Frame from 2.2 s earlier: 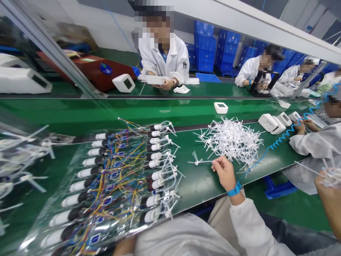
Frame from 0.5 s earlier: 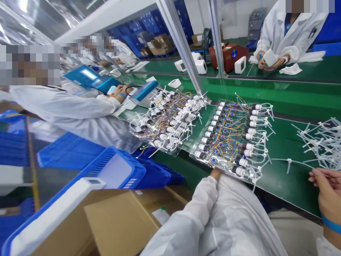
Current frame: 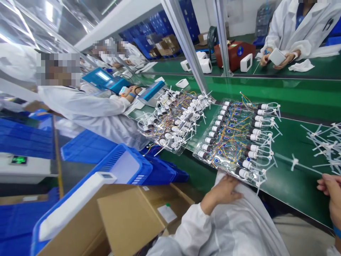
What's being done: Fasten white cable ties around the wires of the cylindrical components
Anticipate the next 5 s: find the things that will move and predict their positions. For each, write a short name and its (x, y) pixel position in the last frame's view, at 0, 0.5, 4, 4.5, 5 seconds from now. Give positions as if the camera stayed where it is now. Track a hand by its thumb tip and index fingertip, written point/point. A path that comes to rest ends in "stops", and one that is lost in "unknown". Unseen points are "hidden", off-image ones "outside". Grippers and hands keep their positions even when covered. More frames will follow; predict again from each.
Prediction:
bunch of wired cylindrical components: (206, 147) (206, 147) hidden hidden (205, 49)
right hand: (321, 177)/(324, 177) (317, 175)/(321, 175) (316, 174)/(313, 176) (311, 169)/(312, 172) (319, 177)/(313, 175)

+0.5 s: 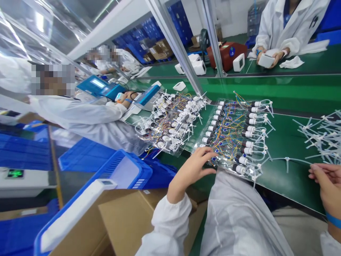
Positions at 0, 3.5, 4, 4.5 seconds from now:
bunch of wired cylindrical components: (208, 142) hidden hidden (192, 53)
right hand: (310, 166)/(313, 166) (308, 164)/(306, 166) (304, 160)/(305, 163) (311, 166)/(306, 166)

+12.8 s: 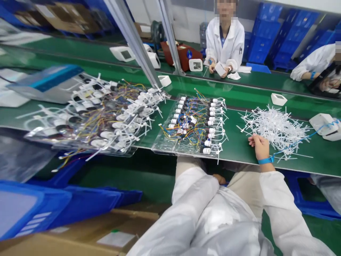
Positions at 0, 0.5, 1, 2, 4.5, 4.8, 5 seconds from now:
bunch of wired cylindrical components: (185, 122) (185, 122) (185, 122) (185, 122) hidden (246, 76) (252, 86)
right hand: (253, 133)/(249, 139) (251, 134)/(248, 139) (249, 136)/(245, 141) (246, 138)/(242, 143) (248, 136)/(244, 142) (250, 135)/(246, 142) (251, 135)/(247, 141)

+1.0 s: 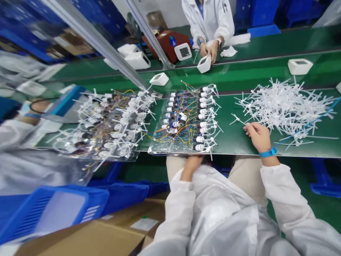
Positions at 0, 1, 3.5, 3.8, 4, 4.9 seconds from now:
white cable tie: (237, 119) (233, 119) (236, 120) (240, 120) (239, 120) (234, 134)
bunch of wired cylindrical components: (176, 122) (176, 122) hidden (208, 44) (224, 58) (224, 104)
left hand: (196, 153)/(196, 156) (156, 142)/(143, 136) unknown
right hand: (246, 124)/(243, 130) (243, 127)/(240, 133) (245, 124)/(242, 132) (248, 123)/(244, 131) (249, 122)/(245, 130) (250, 132)/(248, 139)

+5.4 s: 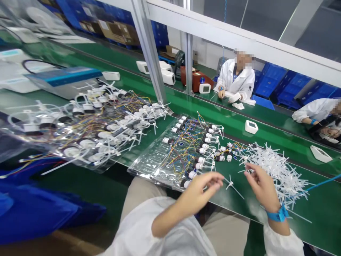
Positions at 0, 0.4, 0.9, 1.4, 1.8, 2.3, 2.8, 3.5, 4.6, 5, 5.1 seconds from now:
left hand: (219, 185)/(225, 180) (221, 205)/(229, 200) (229, 162)/(234, 159) (229, 186)/(234, 190) (226, 194)/(231, 195) (227, 188)/(231, 185) (225, 183)/(227, 187) (225, 186)/(226, 193) stops
right hand: (245, 172)/(244, 165) (233, 152)/(229, 150) (233, 156)/(230, 157) (246, 147)/(244, 148) (249, 146)/(248, 144) (247, 148)/(249, 145) (236, 161)/(236, 165) (238, 164)/(237, 165) (238, 169)/(239, 165) (238, 168)/(235, 162) (239, 167)/(235, 162)

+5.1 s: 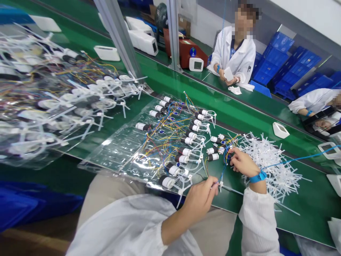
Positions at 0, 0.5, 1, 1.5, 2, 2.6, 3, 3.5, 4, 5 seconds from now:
white cable tie: (221, 183) (221, 183) (221, 183) (221, 183) (221, 183) (221, 183) (221, 183) (221, 183) (233, 183) (224, 189)
small component with blue wires: hidden hidden (236, 153) (240, 150) (230, 162) (216, 178) (215, 178) (214, 180) (213, 181) (217, 189)
left hand: (215, 185)/(216, 192) (214, 185)/(215, 193) (213, 184)/(214, 191) (213, 184)/(215, 190) (215, 193)/(217, 187) (215, 186)/(213, 179) (214, 183)/(210, 179) (213, 184)/(214, 181) (212, 185)/(217, 180) (216, 191)/(221, 189)
right hand: (231, 160)/(228, 154) (229, 161)/(230, 158) (233, 154)/(237, 152) (237, 153)/(240, 149) (229, 167)/(228, 163) (217, 182)/(214, 178) (214, 183)/(210, 180) (233, 190)/(232, 179) (237, 192)/(237, 191) (223, 187)/(228, 186)

